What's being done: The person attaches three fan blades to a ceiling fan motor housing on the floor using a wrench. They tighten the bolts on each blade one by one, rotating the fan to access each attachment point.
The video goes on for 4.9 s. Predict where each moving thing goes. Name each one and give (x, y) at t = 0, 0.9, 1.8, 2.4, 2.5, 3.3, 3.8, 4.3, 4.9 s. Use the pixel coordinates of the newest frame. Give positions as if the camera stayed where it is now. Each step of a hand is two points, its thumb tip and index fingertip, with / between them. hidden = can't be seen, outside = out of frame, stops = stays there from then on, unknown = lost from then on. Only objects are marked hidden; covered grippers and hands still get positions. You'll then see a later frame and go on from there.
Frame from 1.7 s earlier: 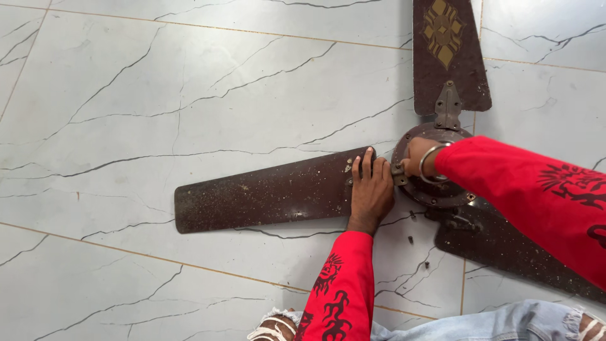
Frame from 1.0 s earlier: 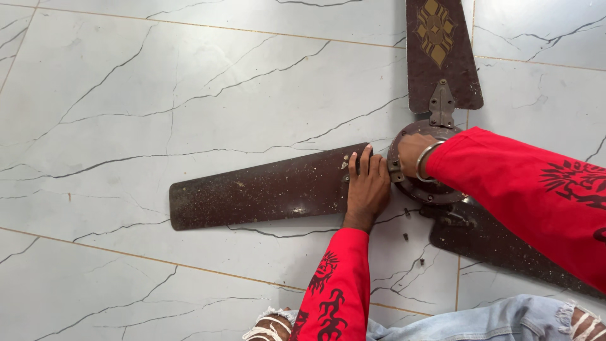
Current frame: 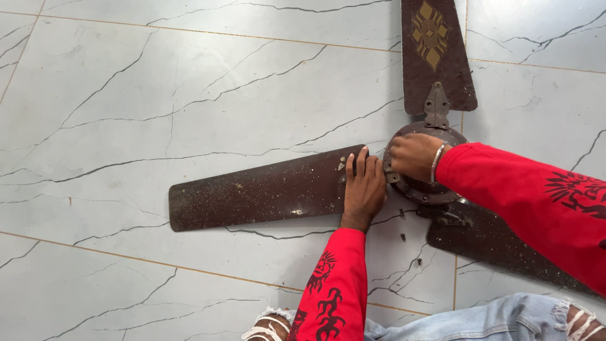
small metal wrench: hidden hidden hidden hidden hidden (387, 156) (387, 148) (387, 157) (397, 165)
right hand: (405, 165)/(410, 163) (397, 164)/(402, 160) (396, 167)/(398, 162) (398, 160)/(399, 159) (391, 164)/(393, 160) (388, 161)/(387, 155) (391, 165)/(388, 149) (387, 162)/(389, 155) (391, 167)/(396, 162)

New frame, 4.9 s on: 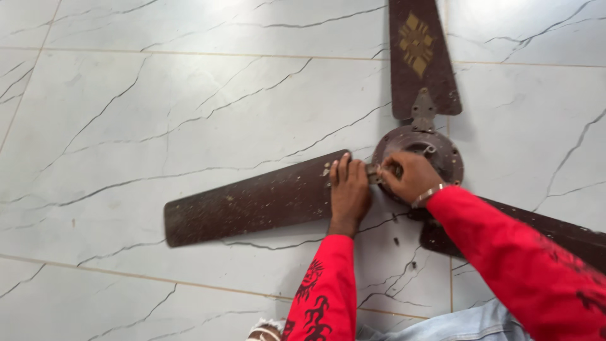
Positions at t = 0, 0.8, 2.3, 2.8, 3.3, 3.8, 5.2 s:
plain brown speckled fan blade: (262, 201) (333, 103) (313, 104) stops
round brown fan motor housing: (418, 168) (418, 168) (395, 162) (396, 165) (398, 170) (406, 174) (401, 173)
brown fan blade with gold pattern: (418, 45) (418, 45) (398, 34) (509, 74) (555, 140) (565, 130) (574, 187)
small metal wrench: (388, 169) (396, 228) (466, 191) (485, 183) (492, 171) (487, 177) (459, 180)
left hand: (362, 180)/(362, 162) (374, 180)/(377, 175) (404, 138)/(380, 135) (398, 154)/(406, 137) (401, 163)/(416, 155) (418, 161)/(413, 143) (426, 169)/(402, 140)
right hand: (382, 171)/(387, 166) (392, 236)/(396, 228) (456, 191)/(465, 198) (472, 184)/(477, 179) (497, 178)/(492, 159) (489, 176)/(482, 169) (457, 182)/(457, 175)

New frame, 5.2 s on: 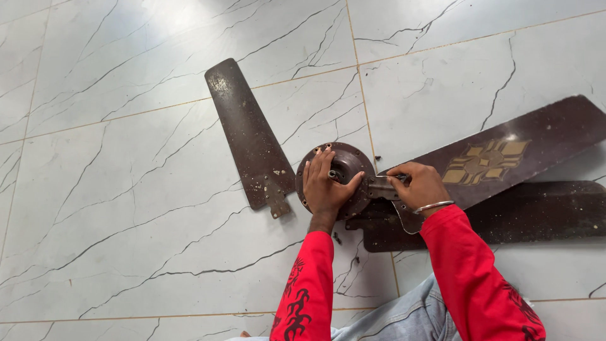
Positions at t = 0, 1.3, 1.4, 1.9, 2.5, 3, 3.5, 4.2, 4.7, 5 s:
small metal wrench: (392, 177) (395, 175) (396, 175) (392, 177) (386, 181) (396, 177) (401, 178) (406, 179) (405, 184) (411, 182)
right hand: (390, 179)/(390, 173) (395, 176)/(395, 171) (396, 176)/(396, 172) (391, 175)/(391, 172) (388, 178)/(396, 182) (399, 179)/(403, 190) (418, 187)/(418, 181) (406, 175)/(417, 191) (414, 186)/(423, 174) (411, 188)/(423, 201)

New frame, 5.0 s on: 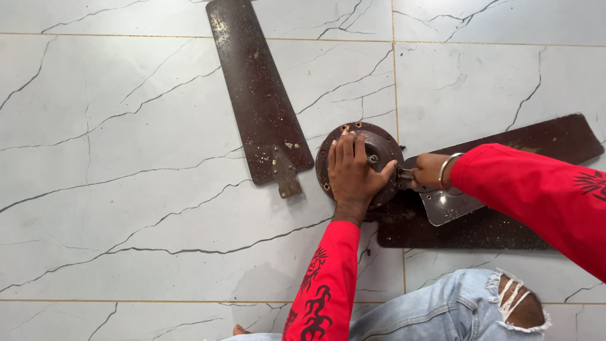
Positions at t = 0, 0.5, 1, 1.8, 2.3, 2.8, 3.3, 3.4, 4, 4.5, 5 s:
small metal wrench: (409, 170) (410, 170) (411, 170) (411, 167) (407, 168) (417, 156) (418, 161) (417, 161) (412, 166) stops
right hand: (408, 176)/(417, 190) (428, 167)/(435, 162) (415, 173)/(423, 182) (419, 167)/(426, 170) (427, 171)/(422, 164) (417, 160)/(418, 152) (419, 164)/(418, 158) (419, 164)/(417, 158) (423, 173)/(433, 177) (420, 165)/(432, 176) (419, 170)/(425, 172)

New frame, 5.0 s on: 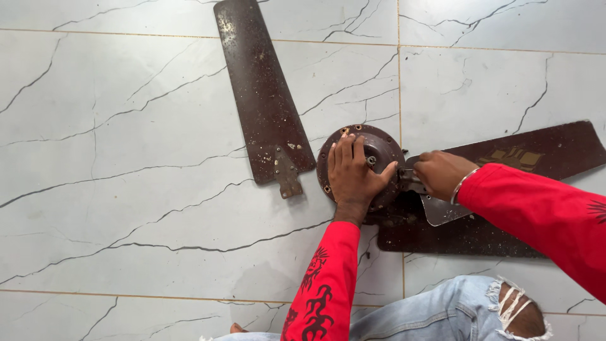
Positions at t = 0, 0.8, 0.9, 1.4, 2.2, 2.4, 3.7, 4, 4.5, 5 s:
right hand: (419, 174)/(425, 176) (425, 175)/(427, 177) (420, 170)/(427, 181) (427, 174)/(436, 173) (415, 176)/(416, 170) (417, 174)/(413, 167) (401, 171)/(408, 170) (421, 166)/(417, 166) (423, 170)/(411, 162) (427, 173)/(421, 171)

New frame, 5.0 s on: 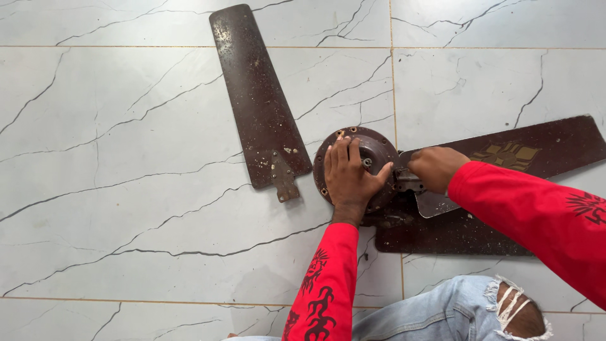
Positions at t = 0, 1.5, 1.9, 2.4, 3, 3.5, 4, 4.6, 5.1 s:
right hand: (424, 173)/(418, 172) (417, 168)/(425, 177) (426, 173)/(430, 171) (414, 166)/(420, 172) (423, 178)/(426, 175) (414, 176)/(414, 175) (416, 172)/(416, 170) (419, 178)/(422, 176) (416, 166)/(427, 174)

